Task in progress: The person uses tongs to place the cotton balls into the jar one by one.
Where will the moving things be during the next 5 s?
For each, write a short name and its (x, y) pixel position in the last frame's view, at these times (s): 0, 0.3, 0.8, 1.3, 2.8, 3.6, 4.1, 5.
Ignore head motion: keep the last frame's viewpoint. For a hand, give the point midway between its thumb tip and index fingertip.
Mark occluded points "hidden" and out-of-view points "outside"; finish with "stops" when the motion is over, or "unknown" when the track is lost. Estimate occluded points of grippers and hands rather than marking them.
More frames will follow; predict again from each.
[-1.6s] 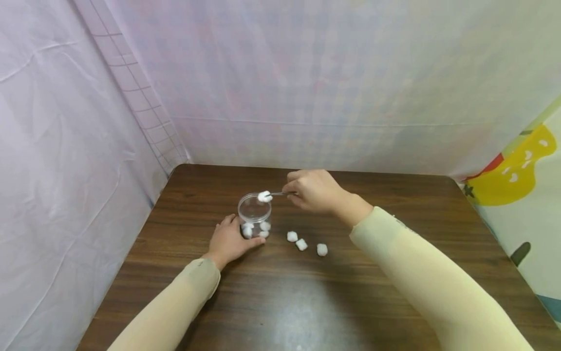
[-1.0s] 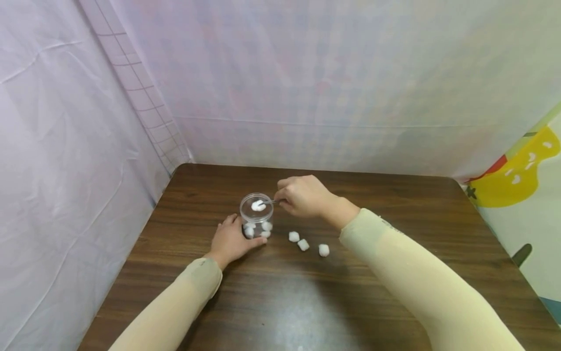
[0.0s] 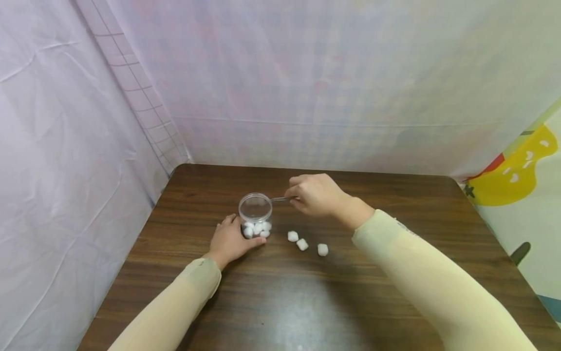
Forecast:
metal tweezers: (280, 199) (307, 205) (333, 234) (334, 241) (333, 243) (333, 234) (321, 211) (281, 189)
white cotton ball: (323, 250) (323, 250) (323, 250) (323, 250) (322, 250) (322, 240) (310, 217) (269, 196)
right hand: (298, 199) (322, 208) (348, 234) (350, 241) (349, 242) (349, 233) (337, 212) (299, 190)

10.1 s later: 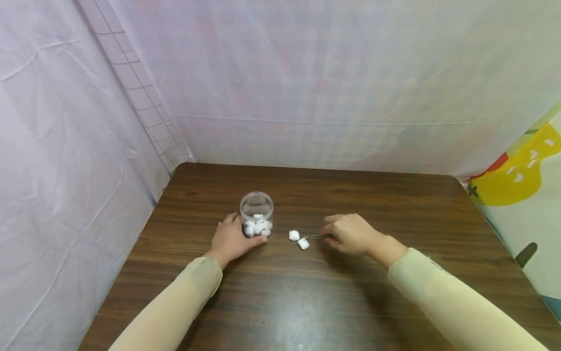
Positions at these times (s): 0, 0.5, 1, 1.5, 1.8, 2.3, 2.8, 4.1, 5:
metal tweezers: (314, 236) (314, 238) (313, 238) (313, 237) (313, 239) (313, 239) (318, 234) (302, 194) (274, 194)
white cotton ball: (303, 244) (303, 244) (303, 244) (303, 244) (304, 243) (304, 244) (307, 240) (291, 199) (262, 200)
right hand: (331, 236) (330, 237) (329, 238) (329, 238) (329, 238) (329, 237) (334, 233) (319, 195) (291, 194)

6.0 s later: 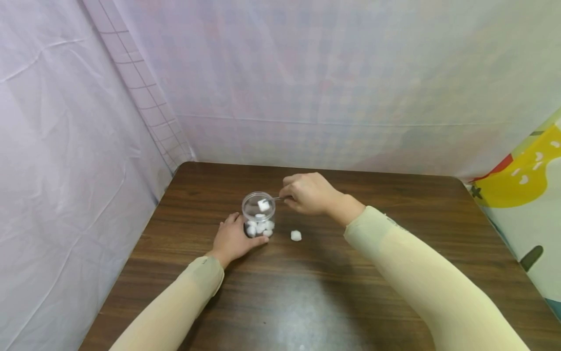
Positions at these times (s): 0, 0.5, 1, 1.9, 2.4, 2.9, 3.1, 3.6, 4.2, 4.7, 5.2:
metal tweezers: (275, 199) (281, 198) (310, 209) (308, 232) (307, 233) (307, 231) (309, 230) (314, 227) (319, 215) (306, 198) (283, 193)
white cotton ball: (296, 235) (296, 235) (296, 235) (296, 235) (296, 236) (297, 235) (298, 234) (303, 231) (306, 217) (293, 202) (271, 197)
right hand: (292, 199) (298, 198) (325, 210) (324, 232) (324, 233) (324, 229) (325, 228) (331, 226) (335, 215) (324, 200) (302, 193)

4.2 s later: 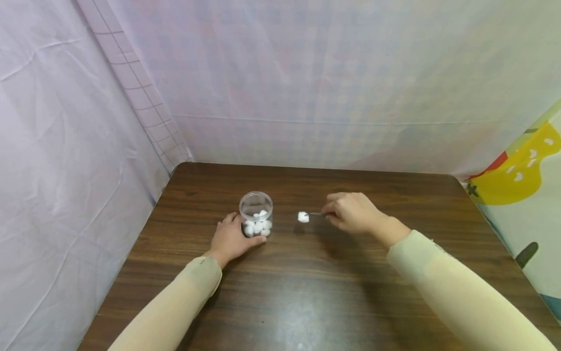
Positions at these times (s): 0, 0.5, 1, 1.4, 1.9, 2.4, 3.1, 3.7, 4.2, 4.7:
metal tweezers: (316, 214) (303, 197) (280, 192) (273, 196) (274, 199) (274, 198) (306, 202) (332, 232) (327, 235) hidden
white cotton ball: (303, 216) (290, 201) (268, 196) (260, 200) (261, 204) hidden hidden hidden hidden hidden
right hand: (332, 214) (321, 199) (299, 192) (291, 196) (293, 199) (293, 199) (321, 204) (344, 233) (340, 238) unknown

